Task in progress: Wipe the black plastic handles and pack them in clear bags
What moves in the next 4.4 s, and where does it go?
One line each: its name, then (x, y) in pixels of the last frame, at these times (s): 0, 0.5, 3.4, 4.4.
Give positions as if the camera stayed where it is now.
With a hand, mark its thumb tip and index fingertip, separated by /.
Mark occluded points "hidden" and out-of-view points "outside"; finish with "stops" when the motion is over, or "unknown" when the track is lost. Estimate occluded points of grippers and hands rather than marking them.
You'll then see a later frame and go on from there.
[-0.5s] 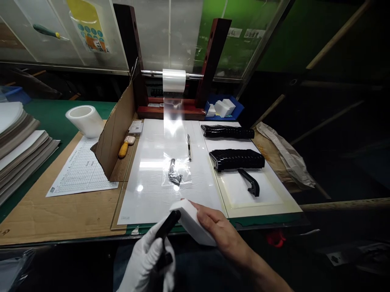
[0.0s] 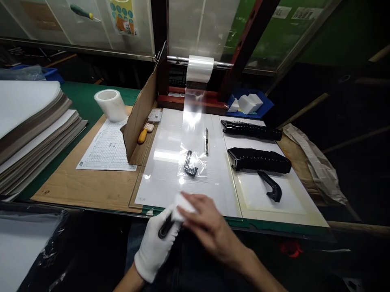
white sponge pad: (182, 207) (178, 198) (152, 164) (152, 164)
black plastic handle: (167, 225) hidden (218, 217) (194, 166)
right hand: (183, 235)/(169, 222) (173, 226)/(161, 211) (235, 241)/(234, 229) (202, 169)/(202, 169)

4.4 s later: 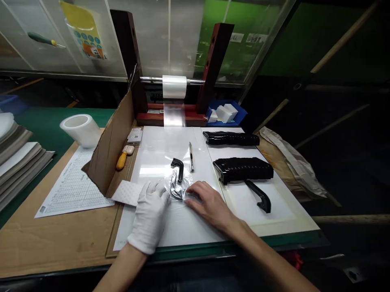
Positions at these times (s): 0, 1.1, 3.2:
clear plastic bag: (177, 182) (180, 205) (179, 205)
left hand: (170, 195)/(172, 193) (162, 236)/(160, 234) unknown
right hand: (188, 193)/(188, 192) (186, 228)/(186, 231) (186, 162)/(185, 159)

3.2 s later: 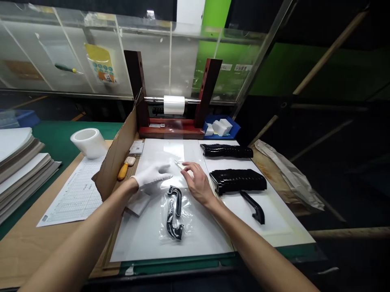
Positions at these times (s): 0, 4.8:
black plastic handle: (254, 207) (266, 211)
slim utility knife: (181, 167) (188, 172)
right hand: (182, 172)/(182, 170) (269, 219)/(269, 212)

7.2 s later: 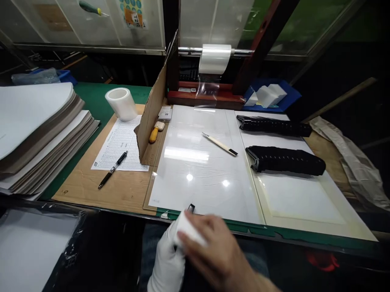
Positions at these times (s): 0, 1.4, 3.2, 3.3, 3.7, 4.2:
white sponge pad: (189, 230) (192, 212) (204, 214) (203, 210) (215, 207) (212, 202)
black plastic handle: hidden (180, 233) (182, 218) (184, 216) (190, 226) (188, 228)
right hand: (198, 231)/(188, 218) (193, 223)/(182, 212) (203, 221)/(200, 201) (203, 221)/(200, 201) (209, 223)/(195, 210) (209, 222)/(195, 206)

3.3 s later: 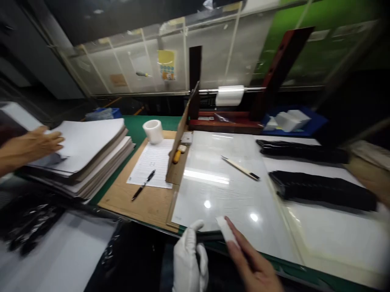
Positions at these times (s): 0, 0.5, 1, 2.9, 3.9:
white sponge pad: (227, 231) (231, 229) (226, 226) (200, 229) (184, 172)
black plastic handle: (208, 236) (214, 247) (212, 250) (197, 259) (190, 241)
left hand: (193, 223)/(203, 224) (213, 240)/(223, 255) (216, 245)/(220, 266) (204, 243)/(203, 231) (201, 235)/(196, 224)
right hand: (228, 244)/(224, 223) (234, 248)/(219, 230) (234, 247)/(219, 227) (213, 247)/(200, 227) (236, 235)/(226, 220)

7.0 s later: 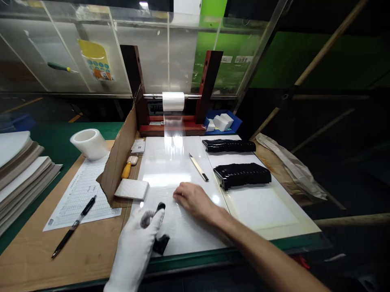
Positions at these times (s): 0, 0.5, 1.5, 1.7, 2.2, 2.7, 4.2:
white sponge pad: (132, 189) (132, 189) (132, 189) (132, 189) (132, 189) (132, 189) outside
black plastic handle: (158, 227) (186, 205) (185, 197) (185, 203) stops
black plastic handle: hidden hidden hidden hidden (222, 230) (132, 268) hidden
clear plastic film strip: (175, 158) (181, 183) stops
left hand: (165, 208)/(156, 222) (177, 222)/(177, 207) (196, 205)/(190, 198) (232, 194)/(224, 188) (222, 237)/(218, 233) (133, 279)/(138, 278) unknown
right hand: (175, 196)/(175, 197) (191, 260)/(189, 268) (224, 214)/(218, 212) (234, 219)/(228, 214) (245, 225)/(232, 223) (154, 232)/(153, 236) outside/(177, 278)

